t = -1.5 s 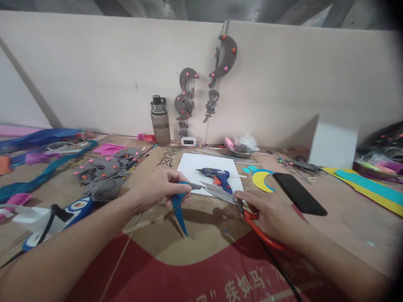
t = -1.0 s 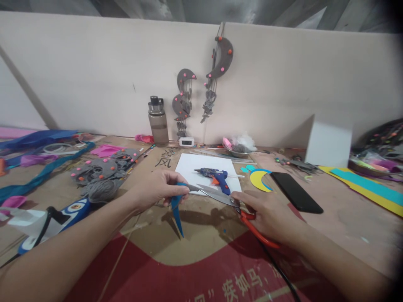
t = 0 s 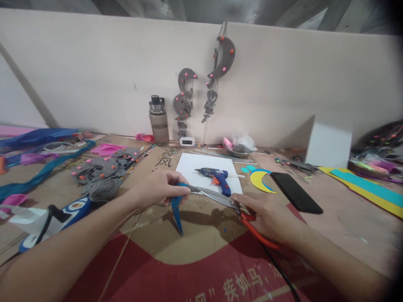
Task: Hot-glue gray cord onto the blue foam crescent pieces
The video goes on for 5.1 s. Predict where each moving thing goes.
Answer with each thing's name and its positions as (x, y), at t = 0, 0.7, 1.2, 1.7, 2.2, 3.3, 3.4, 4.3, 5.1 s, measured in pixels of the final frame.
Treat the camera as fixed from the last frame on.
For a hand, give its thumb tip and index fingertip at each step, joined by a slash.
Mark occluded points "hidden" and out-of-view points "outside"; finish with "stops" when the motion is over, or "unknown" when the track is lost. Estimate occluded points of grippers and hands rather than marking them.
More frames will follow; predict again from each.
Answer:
red and yellow scissors: (238, 207) (236, 203) (238, 206) (238, 208) (236, 204) (238, 209) (238, 209) (239, 198) (239, 209)
left hand: (192, 191)/(188, 195) (192, 191)/(187, 195) (189, 192)/(184, 196) (190, 194)/(186, 197) (189, 194)/(185, 197) (190, 196)/(185, 198) (190, 196)/(185, 199) (189, 181)/(184, 189) (190, 189)/(186, 194)
right hand: (243, 210)/(231, 200) (244, 209)/(230, 198) (247, 209)/(233, 199) (247, 211)/(232, 203) (243, 211)/(230, 199) (245, 212)/(231, 205) (246, 212)/(231, 205) (242, 205)/(231, 192) (243, 213)/(230, 202)

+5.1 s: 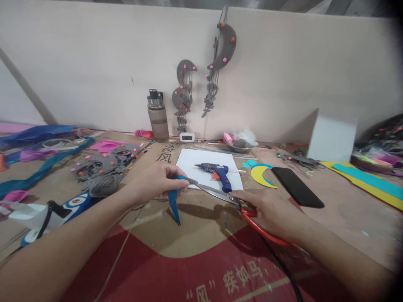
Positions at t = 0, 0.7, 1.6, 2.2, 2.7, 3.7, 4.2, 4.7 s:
blue foam crescent: (173, 198) (171, 199) (170, 200) (175, 191) (183, 173) (223, 151) (214, 157) (194, 142)
red and yellow scissors: (239, 204) (240, 205) (249, 185) (254, 175) (256, 178) (264, 192) stops
loose gray cord: hidden hidden hidden hidden hidden (124, 207) (120, 206) (176, 188)
left hand: (190, 184)/(186, 189) (189, 188)/(186, 191) (189, 189)/(187, 192) (189, 177)/(188, 184) (188, 189)/(199, 188) (201, 181)/(205, 187) (196, 177)/(196, 182) (179, 160)/(179, 165)

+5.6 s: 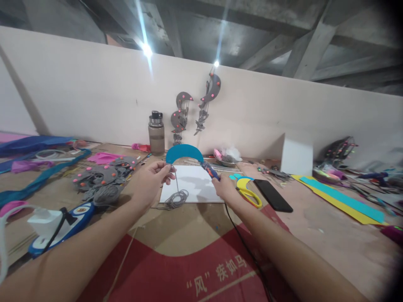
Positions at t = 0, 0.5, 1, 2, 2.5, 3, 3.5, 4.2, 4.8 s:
blue foam crescent: (184, 151) (179, 149) (178, 150) (183, 155) (182, 154) (181, 153) (176, 149) (188, 160) (190, 160)
blue hot glue gun: (210, 170) (223, 153) (200, 162) (196, 170) (196, 170) (197, 170) (199, 168) (191, 175) hidden
right hand: (213, 179)/(212, 180) (217, 167)/(223, 162) (199, 177)/(197, 171) (196, 184)/(194, 173) (196, 183)/(194, 173) (196, 183)/(195, 173) (199, 180)/(198, 176) (191, 180)/(192, 178) (184, 169)/(184, 173)

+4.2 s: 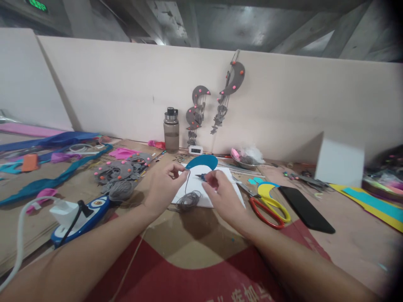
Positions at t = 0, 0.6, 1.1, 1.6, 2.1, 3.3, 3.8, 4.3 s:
blue foam crescent: (203, 160) (205, 160) (209, 161) (210, 161) (216, 161) (218, 165) (218, 166) (214, 166)
left hand: (187, 172)/(185, 173) (189, 172)/(188, 174) (193, 173)/(191, 178) (195, 174)/(192, 179) (196, 175)/(195, 181) (196, 174)/(196, 183) (196, 176)/(196, 177) (194, 176)/(193, 177)
right hand: (205, 183)/(206, 180) (198, 171)/(197, 175) (200, 171)/(198, 178) (200, 171)/(198, 176) (199, 172)/(199, 177) (203, 174)/(201, 176) (205, 171)/(202, 174) (201, 173)/(199, 177)

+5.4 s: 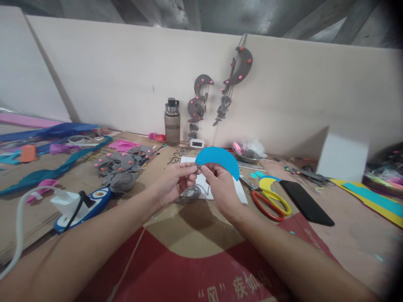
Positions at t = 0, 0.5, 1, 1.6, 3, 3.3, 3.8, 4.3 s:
blue foam crescent: (219, 157) (222, 161) (202, 165) (188, 142) (178, 139) stops
blue hot glue gun: hidden hidden hidden hidden (232, 157) (215, 160) (212, 163) (212, 164)
left hand: (198, 169)/(199, 170) (197, 174)/(196, 176) (198, 174)/(196, 173) (196, 166)/(195, 170) (186, 160)/(185, 163) stops
right hand: (202, 166)/(200, 169) (200, 170)/(200, 173) (201, 171)/(199, 166) (202, 168)/(202, 163) (225, 172)/(225, 168) (210, 175)/(210, 167) stops

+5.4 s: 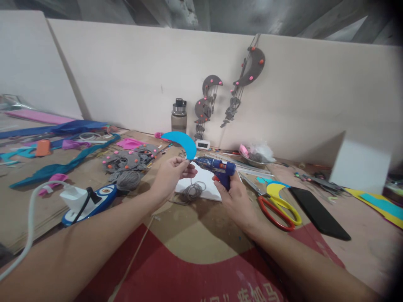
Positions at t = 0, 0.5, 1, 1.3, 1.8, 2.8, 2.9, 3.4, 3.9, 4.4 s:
blue foam crescent: (183, 139) (185, 140) (182, 139) (185, 136) (192, 135) (192, 137) (193, 138) (206, 152) (213, 158) (221, 158)
blue hot glue gun: (219, 167) (219, 168) (222, 165) (220, 170) (230, 179) hidden hidden hidden hidden hidden
left hand: (191, 161)/(189, 164) (192, 162)/(190, 165) (189, 159)/(188, 163) (192, 160)/(190, 164) (192, 161)/(191, 162) (198, 163)/(197, 168) (198, 164)/(198, 168) (202, 171)/(202, 176) (206, 173)/(206, 172) (205, 172)/(205, 173)
right hand: (218, 181)/(218, 171) (217, 181)/(217, 172) (219, 177)/(221, 174) (224, 179)/(228, 181) (195, 167)/(200, 163) (205, 164)/(206, 168) (206, 164)/(208, 169) (205, 171)/(200, 163) (206, 170)/(208, 165) (204, 167)/(210, 171)

